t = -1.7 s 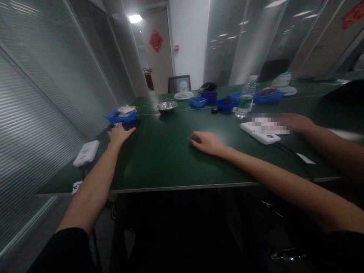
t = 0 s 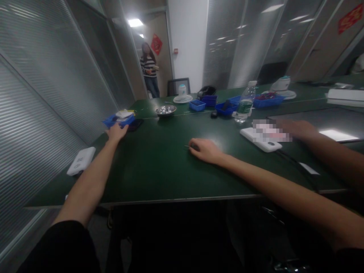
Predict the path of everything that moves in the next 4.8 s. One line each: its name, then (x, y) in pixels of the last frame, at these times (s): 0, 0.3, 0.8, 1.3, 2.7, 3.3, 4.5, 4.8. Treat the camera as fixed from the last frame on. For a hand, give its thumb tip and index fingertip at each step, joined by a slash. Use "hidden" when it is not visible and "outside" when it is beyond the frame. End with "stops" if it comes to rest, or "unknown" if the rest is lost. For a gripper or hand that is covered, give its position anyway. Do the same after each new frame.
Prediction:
thin metal pin tool: (187, 146) (187, 146) (186, 146) (185, 150) (185, 153) (184, 151) (193, 140) (193, 141)
small black plastic part: hidden hidden hidden (180, 151) (181, 153) (181, 153) (130, 137) (126, 138)
right hand: (191, 150)/(190, 147) (191, 150)/(190, 147) (190, 151)/(188, 147) (191, 154)/(189, 151) (190, 156)/(188, 155) (188, 153)/(186, 151) (195, 142)/(196, 142) (195, 143)/(196, 142)

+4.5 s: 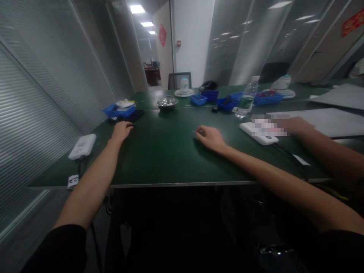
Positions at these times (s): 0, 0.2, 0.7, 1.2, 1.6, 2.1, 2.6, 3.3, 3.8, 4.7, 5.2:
thin metal pin tool: (195, 132) (194, 132) (195, 132) (195, 132) (193, 133) (187, 141) (187, 141) (190, 136) (194, 134) stops
small black plastic part: (131, 127) (127, 127) (129, 127) (130, 126) (132, 125) (182, 141) (183, 142) (184, 141) hidden hidden hidden
left hand: (133, 128)/(133, 126) (129, 128)/(129, 125) (128, 128)/(128, 127) (126, 127)/(128, 124) (134, 127)/(134, 125) (180, 142)/(184, 134) (181, 143)/(185, 137) (181, 142)/(186, 134) (187, 145)/(191, 144) (126, 130)/(125, 128) (130, 125)/(129, 125)
right hand: (196, 134)/(197, 133) (196, 134)/(197, 133) (196, 134)/(197, 134) (196, 134)/(197, 133) (195, 136)/(195, 135) (191, 144)/(189, 141) (191, 144)/(187, 142) (195, 138)/(194, 137) stops

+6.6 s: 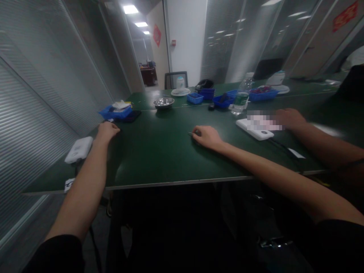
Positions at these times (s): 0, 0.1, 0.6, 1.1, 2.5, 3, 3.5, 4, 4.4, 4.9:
thin metal pin tool: (191, 133) (191, 133) (183, 139) (183, 140) (187, 135) (183, 140) stops
small black plastic part: (118, 132) (120, 131) (177, 139) (180, 140) stops
left hand: (119, 131)/(117, 130) (121, 132)/(120, 131) (175, 140)/(176, 138) (177, 141)/(178, 139) (178, 141)/(180, 138) (178, 142)/(182, 140) (178, 143)/(183, 133) (177, 143)/(178, 140) (177, 143)/(179, 140) (178, 143)/(182, 138)
right hand: (193, 135)/(194, 134) (193, 135)/(194, 134) (188, 142)/(186, 139) (188, 143)/(185, 140) (190, 137)/(188, 135) (187, 143)/(183, 140) (187, 138)/(184, 136) (187, 142)/(184, 140) (186, 142)/(182, 140) (187, 140)/(184, 138)

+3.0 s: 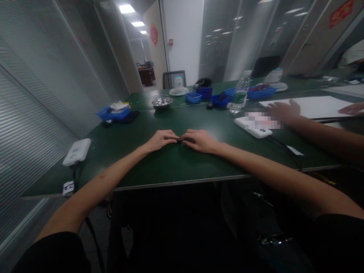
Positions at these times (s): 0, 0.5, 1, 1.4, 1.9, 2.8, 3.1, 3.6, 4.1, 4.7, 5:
small black plastic part: (179, 140) (179, 141) (179, 141) (178, 141) (179, 141) (144, 128) (123, 129) stops
left hand: (177, 142)/(181, 139) (177, 143)/(181, 133) (176, 143)/(176, 140) (176, 143)/(177, 140) (176, 143)/(181, 138) (142, 131)/(145, 127) (122, 131)/(122, 127) (120, 132)/(119, 129) (119, 129)/(119, 127) stops
right hand: (185, 143)/(182, 140) (186, 138)/(182, 135) (186, 142)/(182, 140) (184, 142)/(181, 140) (186, 139)/(183, 138) (189, 137)/(188, 135) stops

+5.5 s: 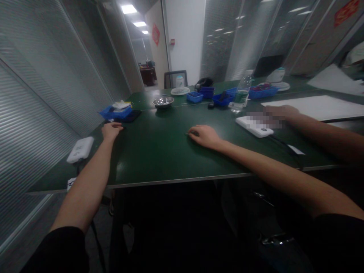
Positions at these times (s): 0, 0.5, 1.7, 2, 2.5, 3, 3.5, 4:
small black plastic part: (123, 127) hidden (156, 131) (180, 139) stops
left hand: (123, 129)/(120, 125) (122, 129)/(122, 126) (155, 131)/(154, 130) (179, 140)/(179, 139) (177, 142)/(178, 139) (179, 143)/(181, 141) (179, 143)/(181, 140) (179, 143)/(184, 134)
right hand: (190, 135)/(189, 134) (190, 135)/(189, 134) (189, 137)/(187, 135) (187, 140)/(184, 137) (189, 141)/(185, 139) (187, 142)/(183, 140) (188, 142)/(184, 141) (189, 136)/(185, 134)

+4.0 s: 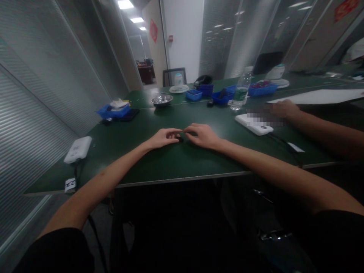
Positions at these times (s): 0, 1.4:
small black plastic part: (180, 140) (124, 127)
left hand: (178, 141)/(183, 133) (124, 129)/(123, 127)
right hand: (188, 135)/(185, 133) (193, 131)/(192, 130)

